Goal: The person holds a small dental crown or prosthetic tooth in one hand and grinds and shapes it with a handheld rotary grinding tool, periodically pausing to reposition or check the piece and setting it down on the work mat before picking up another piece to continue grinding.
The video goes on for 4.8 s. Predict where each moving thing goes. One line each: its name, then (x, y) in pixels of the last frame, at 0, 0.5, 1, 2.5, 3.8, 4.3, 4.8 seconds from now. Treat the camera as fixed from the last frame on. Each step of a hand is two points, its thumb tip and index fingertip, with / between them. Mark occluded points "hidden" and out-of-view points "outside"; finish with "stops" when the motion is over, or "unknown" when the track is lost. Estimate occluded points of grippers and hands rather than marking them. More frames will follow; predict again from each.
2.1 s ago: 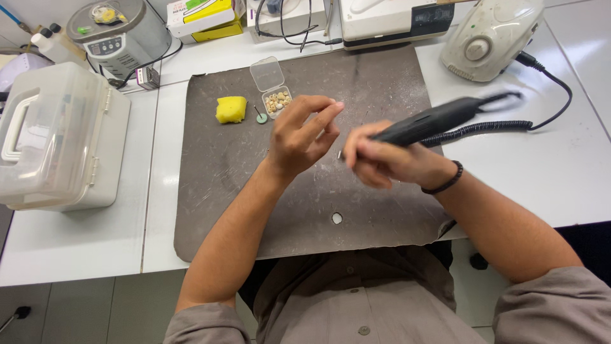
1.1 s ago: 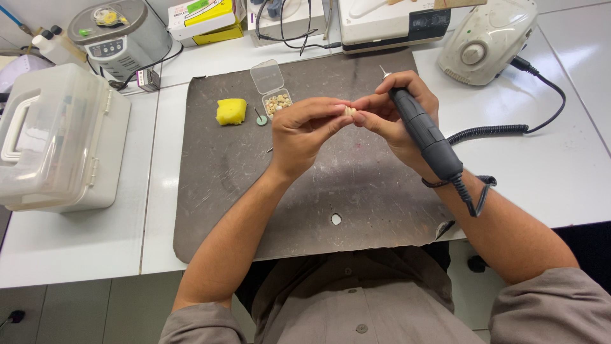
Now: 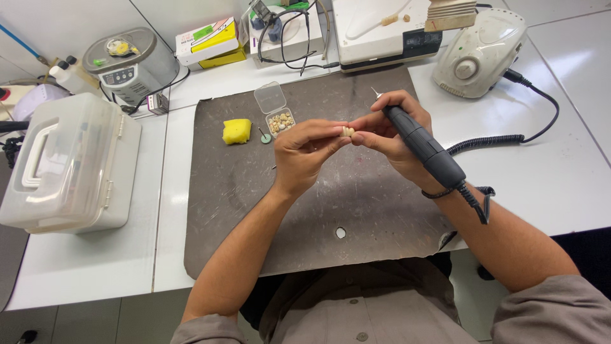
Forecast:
black handheld rotary grinder: (424, 145) (422, 147) (424, 143) (441, 129) (416, 161) (444, 138) (439, 149)
small ivory dental bridge: (347, 132) (344, 133) (349, 126) (329, 135) (342, 141) stops
left hand: (343, 142)/(342, 131) (342, 142)/(340, 131) (343, 135)/(343, 122) (329, 146)/(325, 137) (337, 153)/(339, 135) (334, 146)/(338, 132) (333, 146)/(339, 132)
right hand: (360, 134)/(373, 107) (361, 133)/(374, 109) (364, 127)/(379, 103) (384, 108)/(366, 104) (356, 144)/(368, 117) (374, 133)/(368, 124) (362, 145)/(365, 135)

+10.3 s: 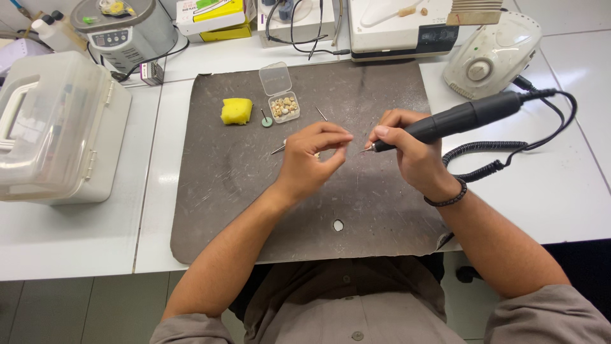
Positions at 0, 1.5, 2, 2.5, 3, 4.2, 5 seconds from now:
black handheld rotary grinder: (449, 121) (318, 127) (311, 114) (319, 115) (280, 103) (446, 98) (398, 132)
small ivory dental bridge: hidden (336, 162) (336, 162) (336, 162) (336, 162) (333, 133) (341, 133)
left hand: (344, 150)/(350, 141) (319, 124)/(322, 105) (313, 123)/(310, 104) (327, 128)/(313, 107) (274, 106)/(256, 85) (327, 132)/(333, 125) (337, 141)/(340, 127)
right hand: (381, 130)/(378, 142) (347, 154)/(332, 142) (349, 136)/(393, 77) (348, 136)/(377, 81) (360, 126)/(362, 117) (426, 86)/(406, 85) (357, 133)/(366, 110)

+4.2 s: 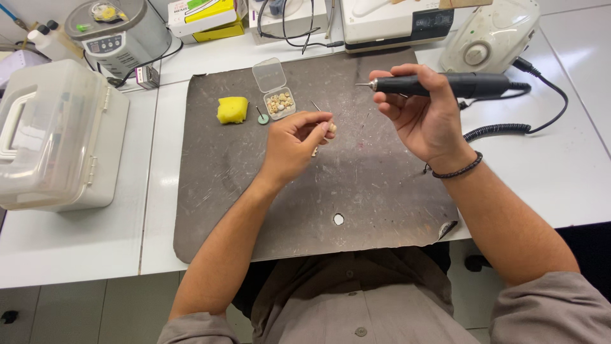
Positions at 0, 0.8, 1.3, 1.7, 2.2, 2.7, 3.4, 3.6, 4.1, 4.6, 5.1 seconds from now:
black handheld rotary grinder: (443, 85) (396, 122) (445, 107) (434, 126) (428, 134) (427, 136) (427, 133) (429, 131) (432, 136) (426, 154) (422, 155)
left hand: (325, 126)/(330, 118) (335, 135)/(337, 120) (333, 130)/(336, 117) (330, 128)/(331, 114) (332, 132)/(335, 120) stops
right hand: (423, 74)/(402, 74) (354, 126)/(362, 101) (383, 103)/(392, 89) (361, 126)/(362, 110) (353, 132)/(355, 121) (351, 135)/(354, 122) (353, 133)/(355, 122) (353, 133)/(354, 122) (356, 131)/(359, 117) (352, 139)/(357, 124) (350, 141)/(354, 125)

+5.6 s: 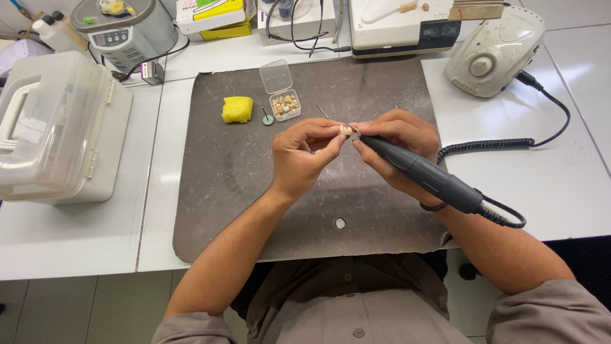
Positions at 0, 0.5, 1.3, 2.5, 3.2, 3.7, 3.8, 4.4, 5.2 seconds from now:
black handheld rotary grinder: (422, 173) (429, 169) (430, 161) (427, 166) (424, 169) (425, 170) (425, 171) (430, 170) (423, 172)
left hand: (341, 140)/(340, 133) (346, 142)/(345, 119) (348, 145)/(345, 130) stops

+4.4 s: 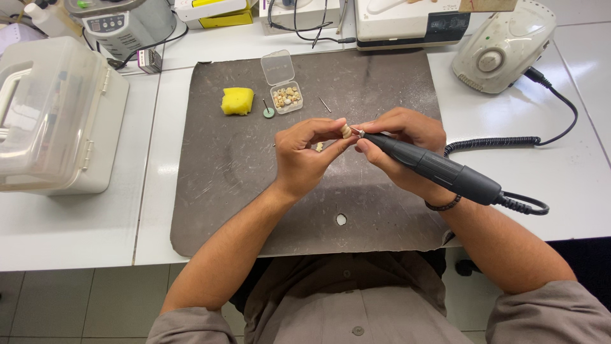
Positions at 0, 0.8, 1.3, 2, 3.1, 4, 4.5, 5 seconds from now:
black handheld rotary grinder: (433, 167) (426, 169) (449, 158) (436, 161) (441, 160) (428, 162) stops
left hand: (350, 140)/(346, 121) (348, 140)/(345, 123) (353, 140)/(359, 119) (347, 130)/(355, 119) (351, 139)/(353, 120) stops
right hand: (359, 145)/(366, 130) (355, 150)/(358, 133) (374, 131)/(378, 120) (366, 136)/(371, 123) (366, 136)/(370, 125) (360, 139)/(364, 127) (361, 140)/(364, 127) (359, 145)/(362, 129)

